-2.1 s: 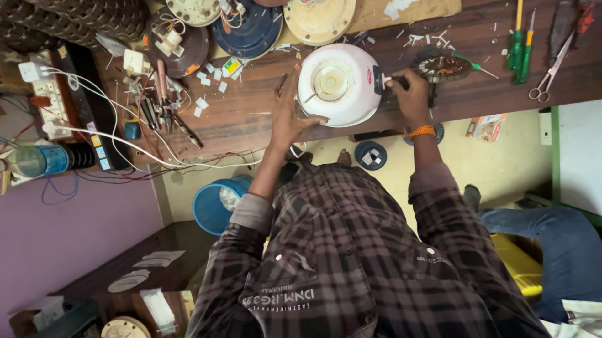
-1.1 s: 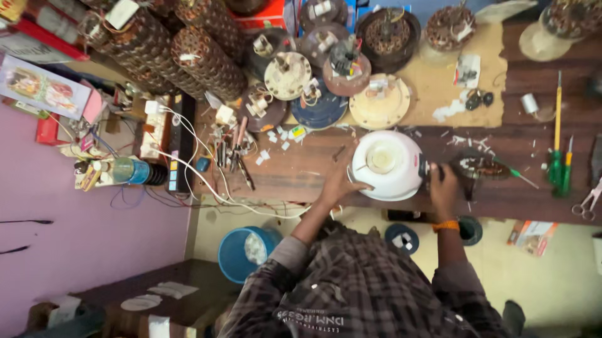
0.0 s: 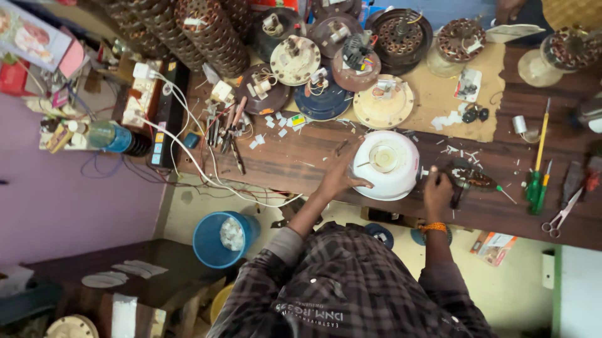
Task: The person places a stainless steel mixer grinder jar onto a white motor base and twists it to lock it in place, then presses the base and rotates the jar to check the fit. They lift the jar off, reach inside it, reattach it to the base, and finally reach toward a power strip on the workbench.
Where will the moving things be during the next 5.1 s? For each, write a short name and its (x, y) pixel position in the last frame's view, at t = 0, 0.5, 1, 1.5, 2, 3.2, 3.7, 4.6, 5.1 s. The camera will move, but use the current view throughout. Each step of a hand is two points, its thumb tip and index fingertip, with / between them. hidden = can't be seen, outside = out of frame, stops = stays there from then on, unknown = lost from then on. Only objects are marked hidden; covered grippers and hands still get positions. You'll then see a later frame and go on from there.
smaller steel mixer jar with white handle: hidden hidden hidden hidden hidden hidden hidden (518, 179) (277, 236)
left hand: (371, 190)/(362, 139) (366, 191)/(356, 140) (365, 190)/(354, 139) (367, 191)/(355, 141) (367, 191)/(355, 141) (322, 174)/(314, 144) (271, 161)/(255, 146) (340, 180)/(353, 151) (260, 189)/(294, 189)
right hand: (432, 161)/(435, 171) (422, 160)/(416, 172) (417, 168)/(417, 169) (419, 179)/(425, 173) (423, 180)/(429, 177) (513, 231)/(497, 231) unknown

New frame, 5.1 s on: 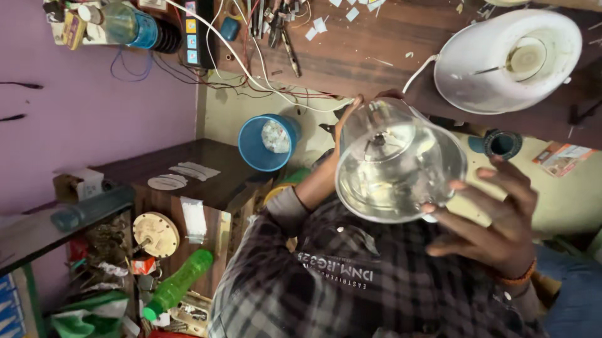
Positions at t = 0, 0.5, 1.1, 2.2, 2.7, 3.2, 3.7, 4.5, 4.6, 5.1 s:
smaller steel mixer jar with white handle: (395, 161) (396, 145) (441, 180) outside outside outside outside (594, 57) (601, 56) (591, 40)
left hand: (360, 99)/(402, 99) (350, 95)/(378, 95) (384, 184)/(408, 115) (349, 106)/(349, 73) (391, 102)/(381, 75) (474, 102)/(486, 61) (488, 104)/(494, 29) (519, 141)/(528, 35) (533, 166)/(568, 61) (508, 117)/(589, 38)
right hand: (428, 250)/(433, 201) (386, 225)/(437, 169) (465, 174)/(499, 146) outside (598, 105)/outside (550, 108)/outside outside outside outside outside

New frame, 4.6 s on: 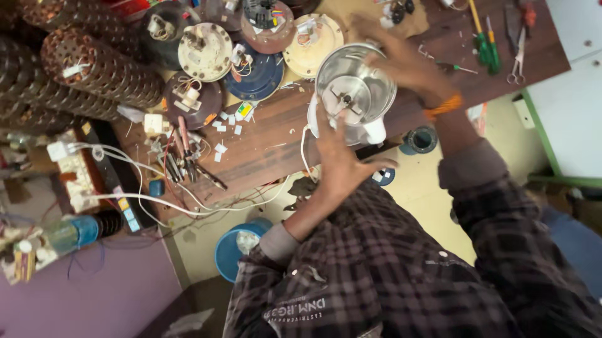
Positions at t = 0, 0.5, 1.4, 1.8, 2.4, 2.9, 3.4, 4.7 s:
smaller steel mixer jar with white handle: (354, 88) (341, 85) (343, 84) (346, 80) (343, 86) stops
left hand: (389, 160)/(337, 101) (351, 141)/(330, 89) (372, 141)/(326, 66) (371, 137)/(349, 41) (356, 141)/(348, 50) (355, 140)/(344, 49) (356, 139)/(346, 50) (335, 139)/(312, 81)
right hand: (366, 62)/(364, 26) (367, 57)/(358, 37) (370, 131)/(378, 97) (378, 114)/(379, 106) (376, 106)/(381, 111) (379, 116)/(387, 107) (383, 113)/(388, 106) (340, 139)/(357, 115)

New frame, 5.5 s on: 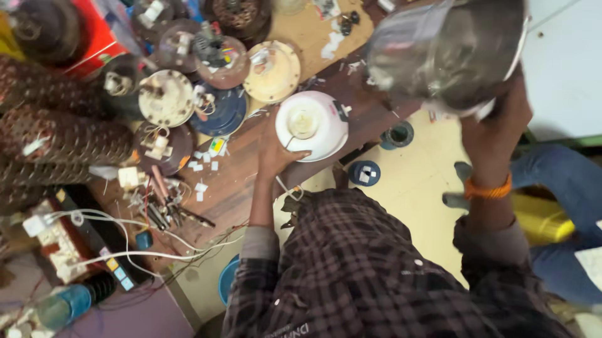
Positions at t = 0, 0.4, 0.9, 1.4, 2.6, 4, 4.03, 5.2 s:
smaller steel mixer jar with white handle: (447, 54) (466, 23) outside (423, 10) stops
larger steel mixer jar with white handle: hidden hidden hidden outside (366, 230) (327, 101) (327, 102) (301, 105)
left hand: (310, 155)/(278, 107) (310, 159)/(274, 114) (310, 161)/(267, 124) (306, 164)/(264, 138) (328, 263)/(319, 223) (231, 250)/(264, 223) (231, 250)/(264, 223) (334, 137)/(295, 77)
right hand: (463, 95)/(487, 86) (462, 44)/(486, 23) (410, 37)/(435, 1) outside (432, 229)/(388, 206) (345, 133)/(355, 104) (345, 135)/(354, 97) (346, 136)/(369, 92)

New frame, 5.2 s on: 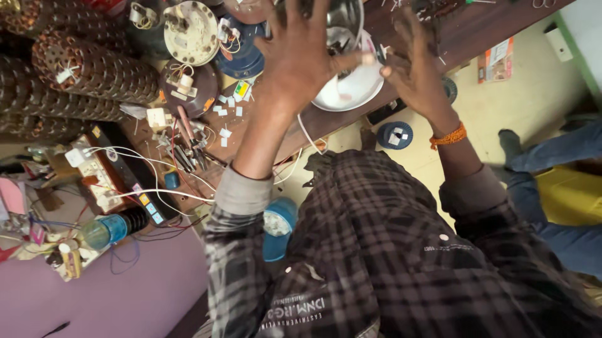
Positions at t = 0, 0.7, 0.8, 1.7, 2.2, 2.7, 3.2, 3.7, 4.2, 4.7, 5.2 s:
larger steel mixer jar with white handle: (331, 23) (356, 33) (354, 36) (337, 47) (338, 25) (338, 32) (337, 33) (333, 32) (346, 17) (333, 32) (337, 37)
left hand: (365, 65)/outside (369, 99)/outside (366, 103)/outside (292, 100)/(379, 32) (365, 88)/outside (291, 94)/(387, 31) (338, 102)/outside (305, 97)/(393, 17) (374, 82)/outside (345, 106)/outside (336, 109)/outside
right hand: (379, 70)/(413, 15) (362, 78)/(370, 27) (355, 92)/(361, 35) (357, 100)/(361, 35) (361, 95)/(365, 34) (356, 95)/(364, 37) (360, 89)/(366, 36) (360, 91)/(368, 36) (366, 81)/(374, 28) (404, 50)/(399, 39) (387, 68)/(389, 61)

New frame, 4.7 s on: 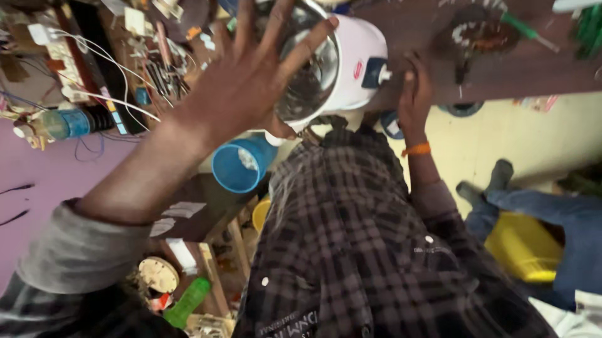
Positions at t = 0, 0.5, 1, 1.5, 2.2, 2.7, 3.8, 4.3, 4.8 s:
larger steel mixer jar with white handle: (296, 64) (297, 72) (300, 66) (303, 59) (308, 57) (305, 65) (311, 59) (308, 58) (305, 58)
left hand: (289, 137)/(333, 23) (279, 136)/(337, 29) (285, 134)/(340, 25) (290, 132)/(347, 22) (293, 130)/(353, 20) (290, 142)/(352, 32) (290, 134)/(353, 22) (293, 139)/(355, 23) (291, 140)/(351, 20)
right hand: (407, 72)/(409, 56) (384, 80)/(390, 73) (390, 66)/(397, 76) (386, 75)/(393, 64) (396, 59)/(404, 50) (388, 84)/(399, 74) (398, 70)/(399, 72) (400, 63)/(393, 83) (392, 66)/(389, 80)

